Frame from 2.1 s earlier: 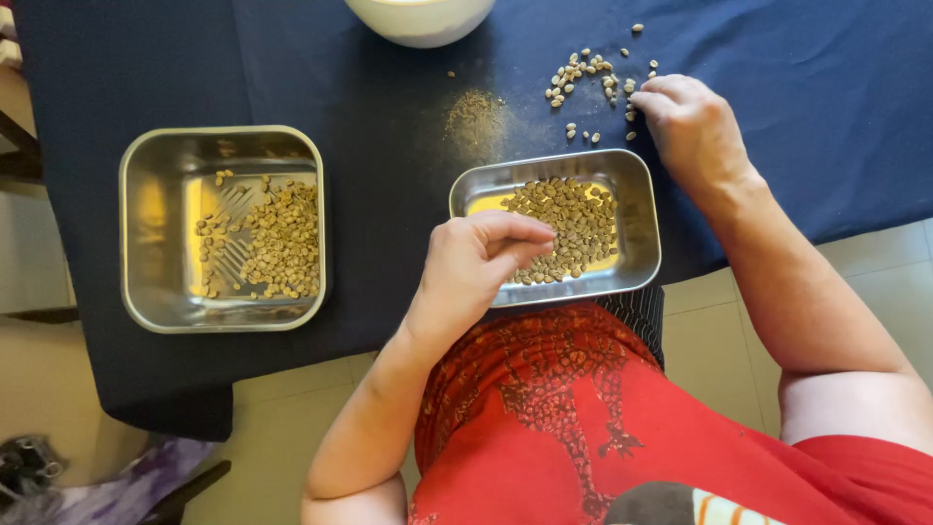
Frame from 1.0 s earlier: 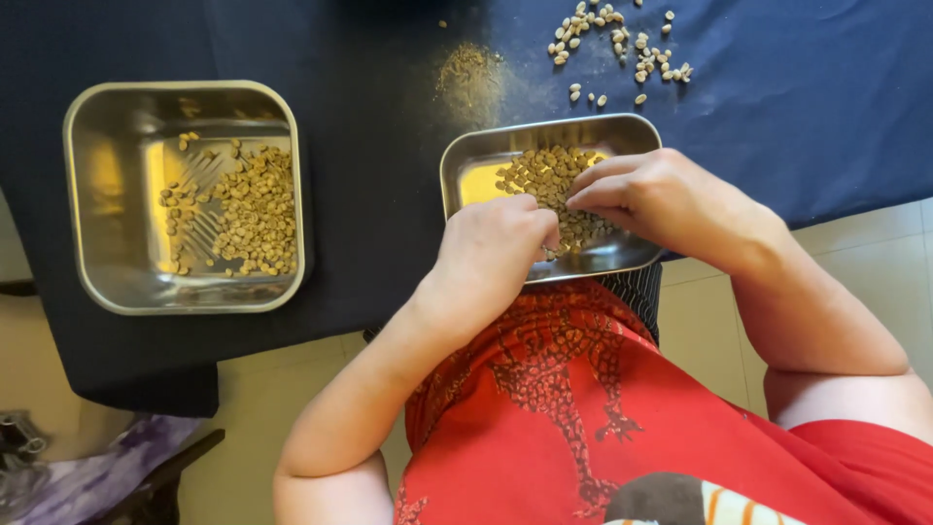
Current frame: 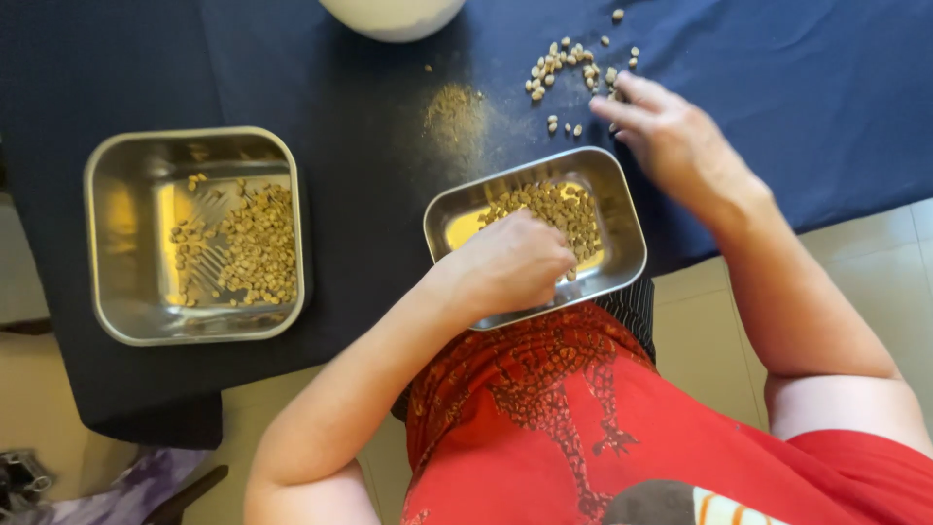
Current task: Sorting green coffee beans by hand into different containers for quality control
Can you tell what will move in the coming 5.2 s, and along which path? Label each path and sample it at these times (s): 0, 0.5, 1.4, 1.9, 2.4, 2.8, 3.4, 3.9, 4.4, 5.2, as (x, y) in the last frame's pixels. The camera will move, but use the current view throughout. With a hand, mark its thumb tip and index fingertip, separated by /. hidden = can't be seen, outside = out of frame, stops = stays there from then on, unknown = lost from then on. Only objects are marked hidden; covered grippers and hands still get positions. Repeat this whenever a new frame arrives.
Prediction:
left hand: (542, 273)/(547, 277) (545, 240)/(560, 221) (533, 219)/(551, 234) (535, 223)/(553, 239) (550, 247)/(553, 235) (534, 253)/(540, 228) (552, 248)/(551, 231) (545, 251)/(540, 222) (547, 255)/(553, 216) (519, 253)/(530, 217)
right hand: (622, 133)/(596, 106) (613, 128)/(595, 114) (626, 111)/(619, 102) (592, 197)/(579, 190) (636, 98)/(627, 86) (595, 57)/(571, 25) (564, 268)/(564, 245) (551, 255)/(552, 245) (559, 254)/(557, 250) (566, 227)/(564, 220)

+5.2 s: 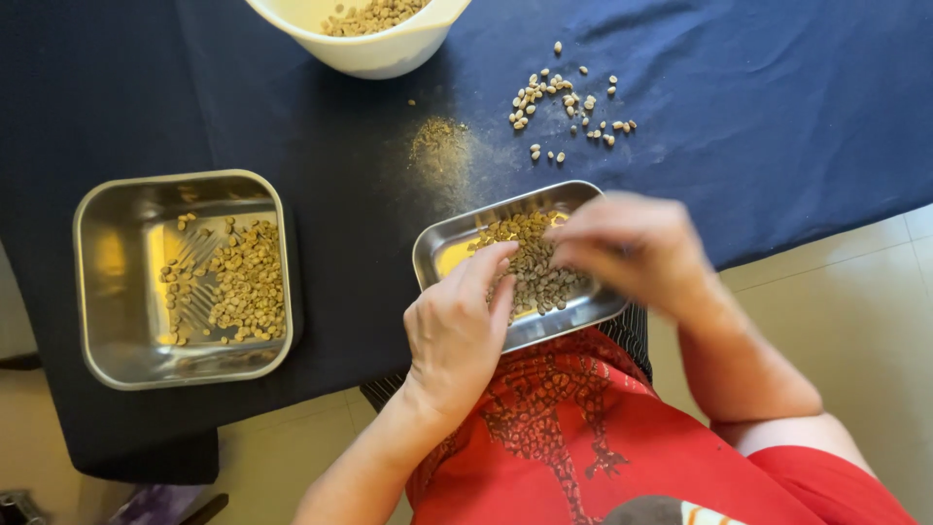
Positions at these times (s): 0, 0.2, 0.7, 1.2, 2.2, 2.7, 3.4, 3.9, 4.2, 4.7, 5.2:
small rectangular steel tray: (520, 268) (520, 268) (508, 272) (505, 273) (510, 272) (510, 272) (513, 273) (515, 270) (517, 265) (512, 257) (503, 255)
left hand: (508, 279)/(517, 245) (476, 272)/(489, 249) (424, 284)/(404, 208) (424, 291)/(389, 200) (429, 282)/(396, 201) (432, 281)/(392, 201) (433, 288)/(395, 200) (437, 284)/(395, 200) (437, 276)/(394, 199) (433, 272)/(388, 193) (425, 272)/(385, 193)
right hand: (553, 253)/(551, 246) (617, 152)/(617, 97) (523, 94)/(501, 72) (606, 150)/(581, 134) (530, 73)/(510, 61) (594, 132)/(567, 121) (607, 121)/(602, 130) (648, 170)/(630, 130) (588, 142)/(556, 101) (588, 137)/(575, 132) (574, 89)/(549, 86)

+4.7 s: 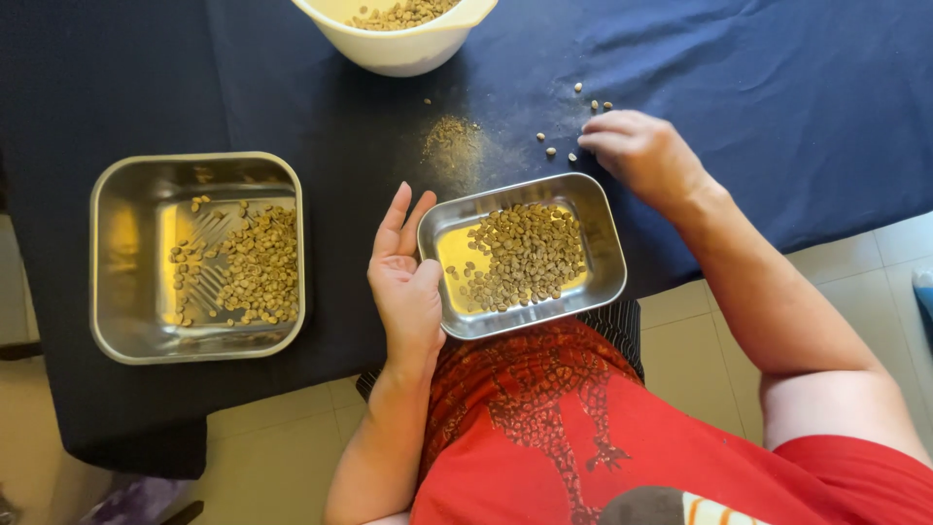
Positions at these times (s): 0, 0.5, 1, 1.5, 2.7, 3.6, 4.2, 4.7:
small rectangular steel tray: (522, 255) (515, 254) (512, 258) (515, 261) (512, 257) (470, 226) (468, 218) (506, 218)
left hand: (445, 267)/(407, 189) (437, 267)/(403, 189) (429, 278)/(402, 188) (432, 276)/(403, 188) (428, 275)/(396, 188) (382, 252)/(325, 166) (389, 246)/(327, 162) (421, 221)/(376, 127)
right hand: (594, 148)/(582, 142) (583, 102)/(561, 98) (620, 170)/(599, 160) (555, 212)/(547, 213) (574, 161)/(573, 162) (550, 149)/(531, 148) (553, 147)/(550, 147) (527, 172)/(517, 132)

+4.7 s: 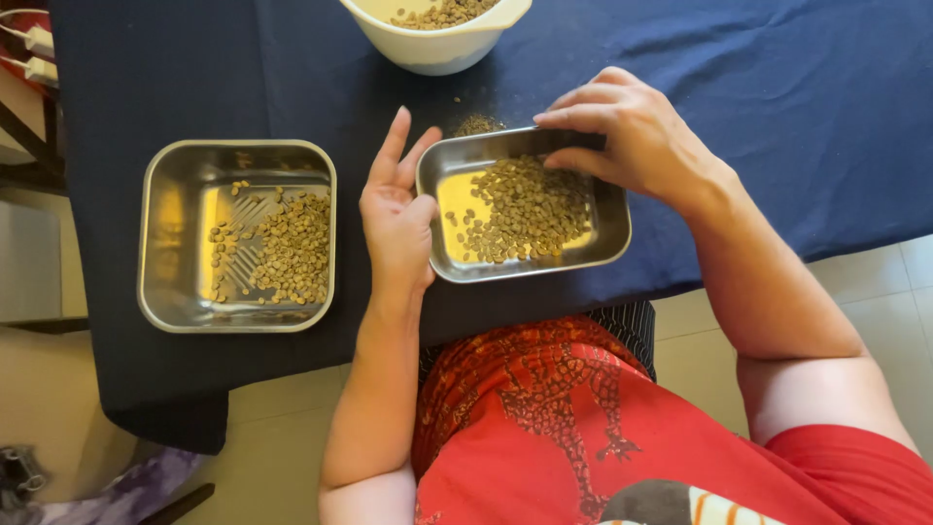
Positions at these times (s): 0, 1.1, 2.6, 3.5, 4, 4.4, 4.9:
small rectangular steel tray: (523, 203) (733, 125) stops
white plastic mixing bowl: (433, 29) (433, 29) (456, 65) (452, 56) (444, 65) stops
handful of green coffee beans: hidden hidden (439, 55) (533, 122) (507, 161) (490, 188) (504, 189)
left hand: (441, 207)/(404, 115) (401, 36)/(350, 56) (452, 139)/(425, 92) (429, 63)/(423, 42) (410, 51)/(339, 41) (440, 135)/(441, 102) (483, 273)/(445, 193)
right hand: (545, 163)/(537, 125) (678, 93)/(703, 44) (432, 50)/(456, 46) (502, 142)/(523, 151) (480, 172)/(500, 172) (476, 208)/(487, 173) (547, 169)/(542, 147)

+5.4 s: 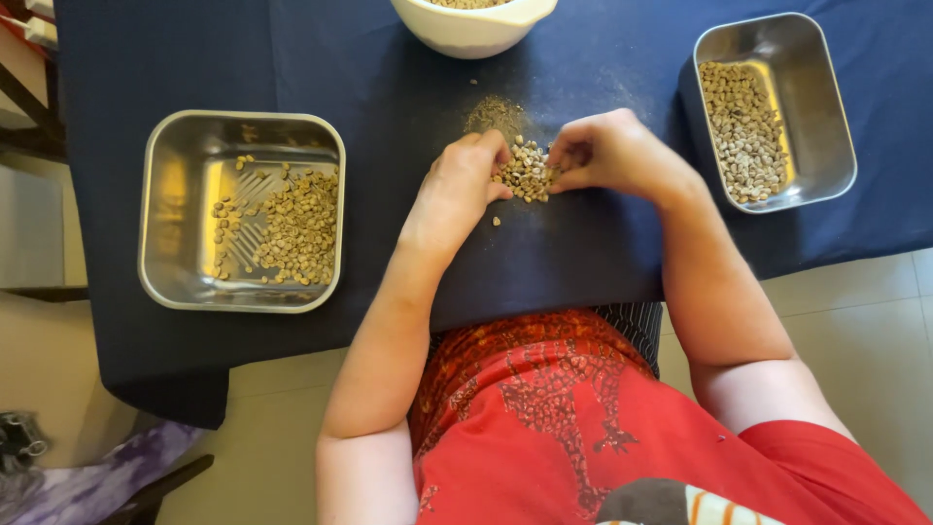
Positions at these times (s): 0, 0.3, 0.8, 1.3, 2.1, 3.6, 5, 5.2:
left hand: (509, 199)/(500, 165) (527, 173)/(530, 169) (512, 178)/(509, 179) (495, 190)/(487, 185) (534, 211)/(531, 199) (488, 211)/(506, 215) (486, 210)/(515, 203) (496, 209)/(514, 208)
right hand: (559, 193)/(560, 168) (560, 174)/(559, 165) (550, 201)/(553, 194) (544, 208)/(548, 198) (582, 198)/(583, 191) (559, 183)/(561, 177) (580, 192)/(585, 191) (579, 183)/(581, 178)

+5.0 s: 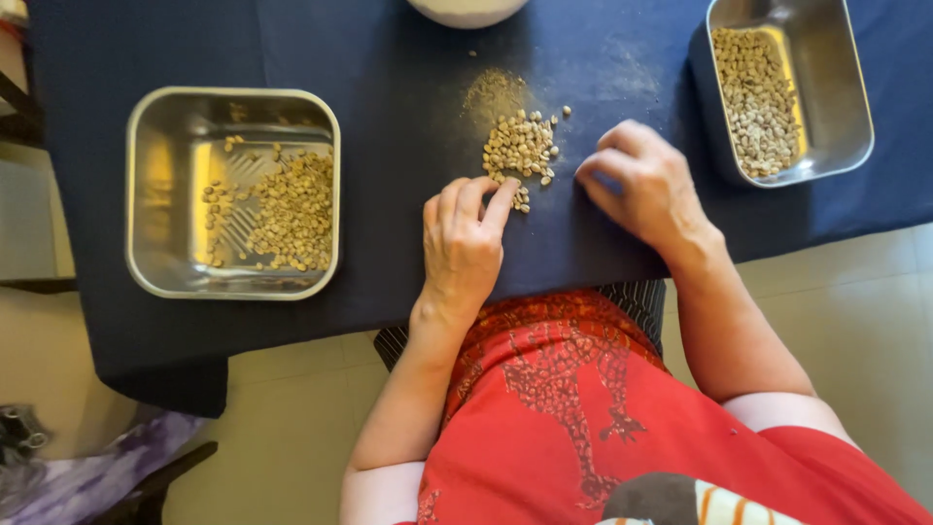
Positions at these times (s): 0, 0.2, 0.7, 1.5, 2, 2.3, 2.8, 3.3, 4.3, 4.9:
left hand: (485, 193)/(515, 185) (495, 192)/(514, 190) (483, 190)/(502, 193) (475, 186)/(492, 191) (467, 191)/(494, 189) (486, 194)/(508, 197) (479, 197)/(511, 204) (496, 194)/(516, 199) (511, 201)/(508, 183) (511, 201)/(504, 182)
right hand: (581, 171)/(586, 171) (580, 162)/(582, 157) (532, 176)/(539, 173) (516, 175)/(518, 178) (559, 178)/(564, 175) (602, 155)/(602, 151) (522, 192)/(527, 187) (606, 158)/(610, 154) (602, 150)/(603, 147) (556, 158)/(555, 149)

